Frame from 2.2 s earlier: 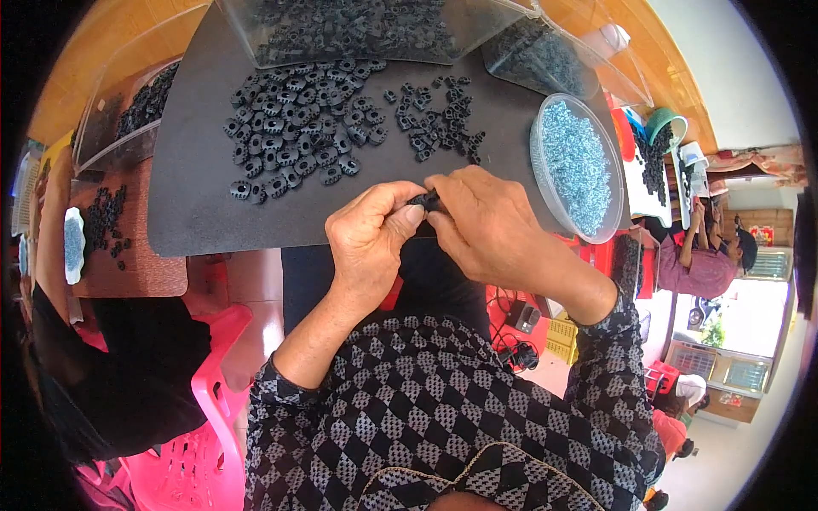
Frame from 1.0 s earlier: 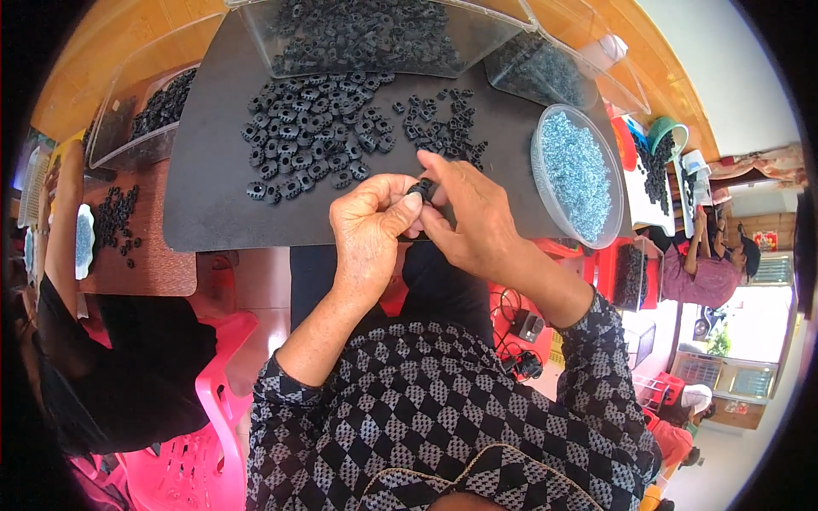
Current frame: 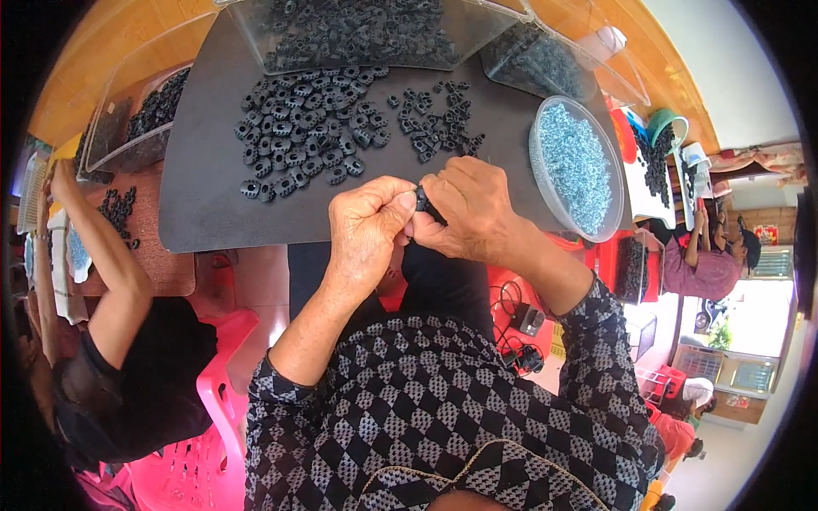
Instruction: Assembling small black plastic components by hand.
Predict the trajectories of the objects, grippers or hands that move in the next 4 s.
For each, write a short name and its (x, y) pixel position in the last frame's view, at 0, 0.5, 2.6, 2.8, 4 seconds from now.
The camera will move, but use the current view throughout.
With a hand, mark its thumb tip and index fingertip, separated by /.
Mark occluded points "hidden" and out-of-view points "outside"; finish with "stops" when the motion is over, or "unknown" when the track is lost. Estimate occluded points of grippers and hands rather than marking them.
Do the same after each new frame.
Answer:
black oval plastic housing: (423, 201) (463, 189) hidden hidden hidden
left hand: (408, 194)/(419, 200) (404, 195)/(413, 192) (378, 166)/(376, 147) (386, 175)/(391, 154) (414, 190)/(411, 175)
right hand: (424, 208)/(436, 199) (463, 207)/(462, 169) outside (600, 291)/(636, 285) (457, 177)/(463, 157)

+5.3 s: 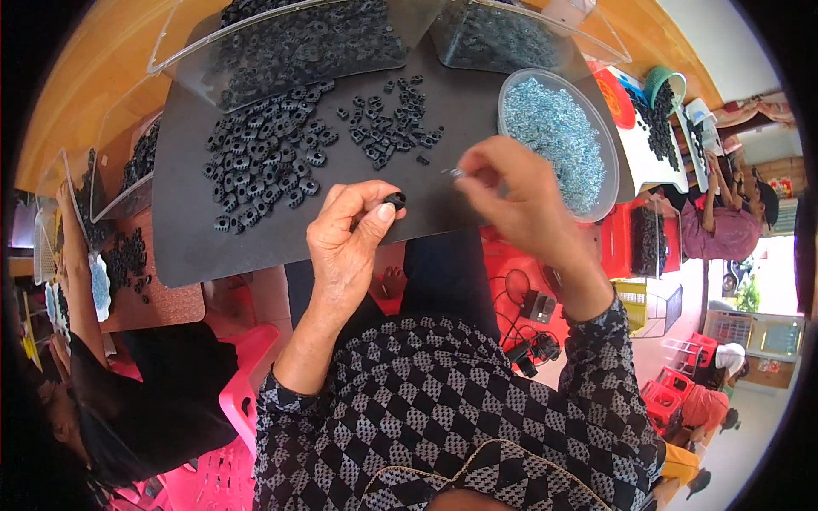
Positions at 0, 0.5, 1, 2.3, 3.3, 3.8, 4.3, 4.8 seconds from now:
black oval plastic housing: (394, 201) (397, 200) (388, 202) (381, 203) (385, 204) (388, 209) (385, 216) (386, 220)
small black plastic insert: hidden hidden hidden hidden (397, 193) (398, 203) (396, 205) (397, 211)
small silvery-blue metal spring: (454, 172) (403, 192) (391, 195) hidden hidden hidden hidden hidden
left hand: (390, 205)/(391, 190) (392, 208)/(393, 193) (388, 206)/(390, 190) (380, 210)/(381, 193) (383, 216)/(385, 196) (385, 219)/(386, 200) (387, 226)/(386, 209) (388, 230)/(385, 212)
right hand: (467, 182)/(471, 168) (420, 194)/(416, 183) (408, 198)/(404, 192) (438, 171)/(427, 157) (405, 200)/(398, 177) (410, 207)/(398, 189) (408, 210)/(398, 194) (409, 218)/(407, 207)

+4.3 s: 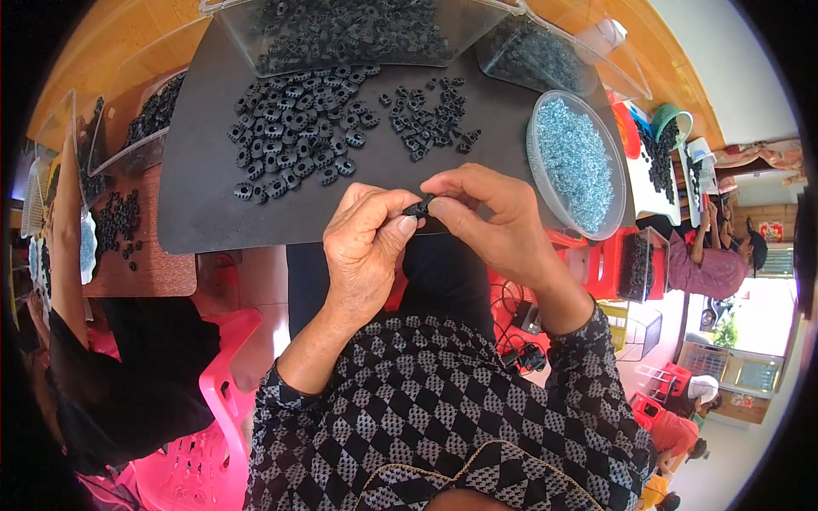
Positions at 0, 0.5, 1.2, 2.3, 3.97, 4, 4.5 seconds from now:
black oval plastic housing: (415, 210) (417, 214) (418, 223) (415, 219) (590, 83) (601, 73) (599, 19)
left hand: (415, 219)/(418, 203) (419, 223)/(417, 205) (420, 231)/(417, 214) (412, 229)/(411, 213) (331, 194)/(330, 160) (331, 191)/(331, 156) (371, 174)/(377, 157)
right hand: (440, 207)/(431, 189) (443, 214)/(441, 203) (443, 234)/(448, 223) (428, 235)/(422, 199) (572, 93)/(586, 65) (583, 81)/(598, 59) (600, 27)/(603, 23)

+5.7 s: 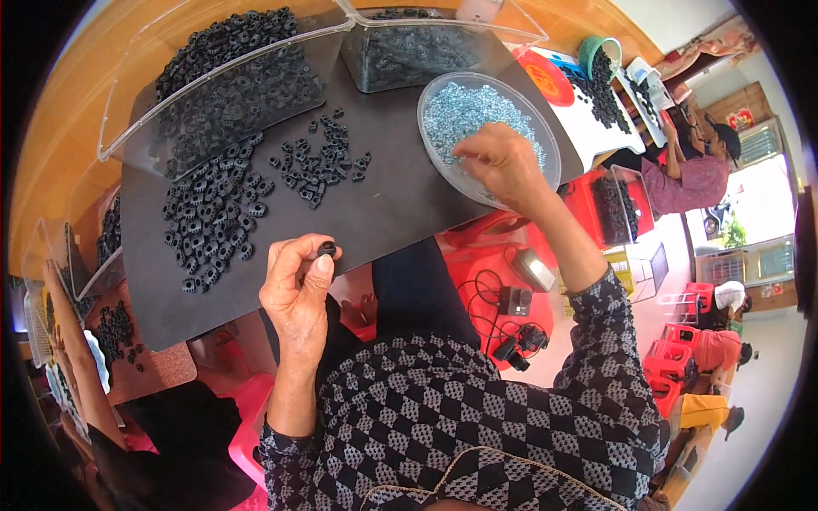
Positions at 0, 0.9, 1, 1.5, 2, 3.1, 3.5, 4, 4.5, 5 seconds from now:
small silvery-blue metal spring: hidden hidden hidden hidden hidden (343, 243) (334, 244) (326, 244) stops
left hand: (329, 255)/(326, 241) (335, 260)/(332, 246) (336, 258)/(332, 246) (336, 261)/(332, 249) (337, 262)/(333, 250) (340, 258)/(334, 241) (335, 258)/(327, 243) (325, 257)/(318, 241) (317, 253)/(309, 234) (321, 256)/(315, 238)
right hand: (466, 160)/(460, 156) (469, 169)/(472, 167) (473, 164)/(475, 161) (475, 172)/(477, 164) (469, 170)/(476, 165) (363, 235)/(356, 227) (352, 243)/(345, 233) (340, 258)/(321, 245) (374, 180)/(365, 168) (378, 197)/(371, 183)

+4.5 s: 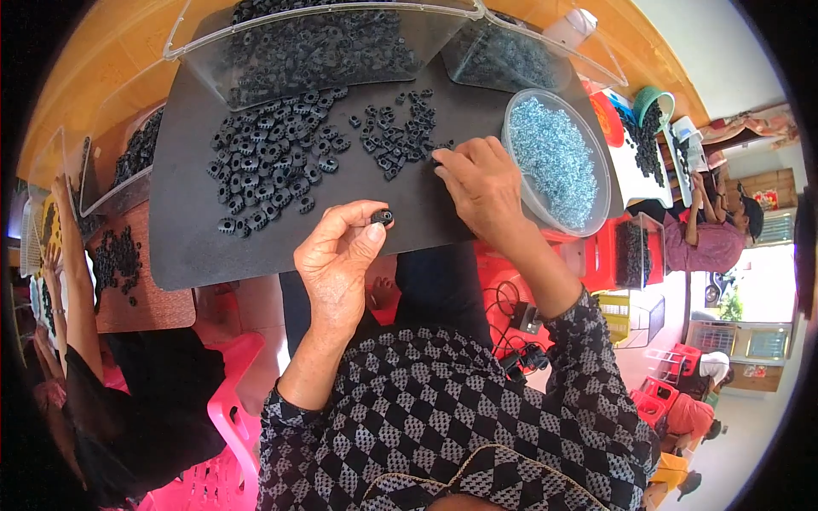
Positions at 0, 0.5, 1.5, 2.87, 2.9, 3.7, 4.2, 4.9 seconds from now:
black oval plastic housing: (381, 217) (386, 218) (366, 219) (389, 238) stops
small black plastic insert: hidden hidden (380, 223) (400, 229) (400, 229) (401, 232) (400, 228) (396, 236)
small silvery-blue metal spring: (386, 216) (391, 217) (369, 217) hidden hidden hidden hidden hidden
left hand: (383, 226)/(378, 204) (386, 230)/(383, 209) (368, 229)/(362, 211) (389, 246)/(388, 227) (390, 246)/(389, 226) (389, 250)/(389, 228) (386, 247)/(385, 226) (392, 252)/(390, 231)
right hand: (446, 169)/(442, 155) (448, 187)/(445, 171) (391, 232)/(390, 217) (413, 234)/(410, 223) (413, 234)/(410, 224) (409, 236)/(414, 230) (411, 233)/(410, 226) (402, 243)/(407, 232)

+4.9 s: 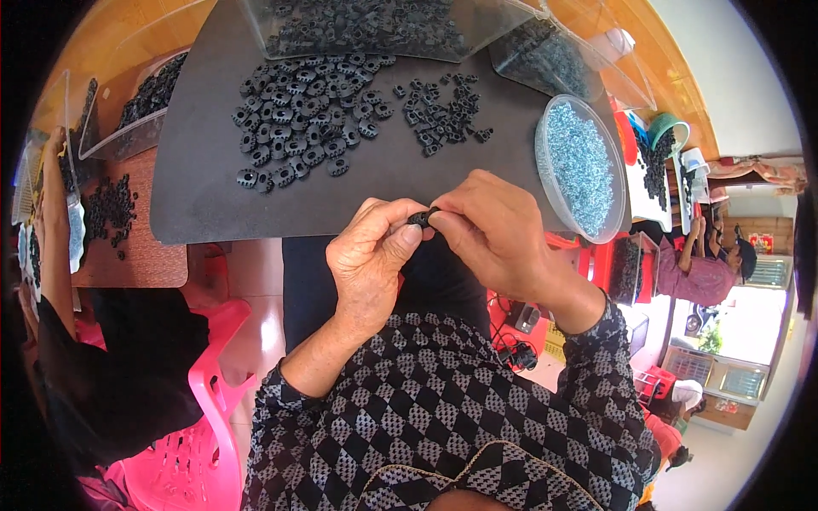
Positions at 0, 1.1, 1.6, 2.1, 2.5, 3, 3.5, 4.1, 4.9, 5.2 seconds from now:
small black plastic insert: (433, 212) (436, 220) (438, 224) (438, 227) (435, 225) (433, 222) (443, 211) (436, 212) (438, 225) (434, 230)
right hand: (438, 221)/(446, 210) (450, 238)/(455, 230) (449, 239)/(452, 226) (451, 251)/(454, 238) (445, 252)/(450, 238) (442, 242)/(446, 226) (449, 224)/(459, 229) (442, 230)/(457, 227) (450, 242)/(452, 231) (452, 252)/(447, 232)

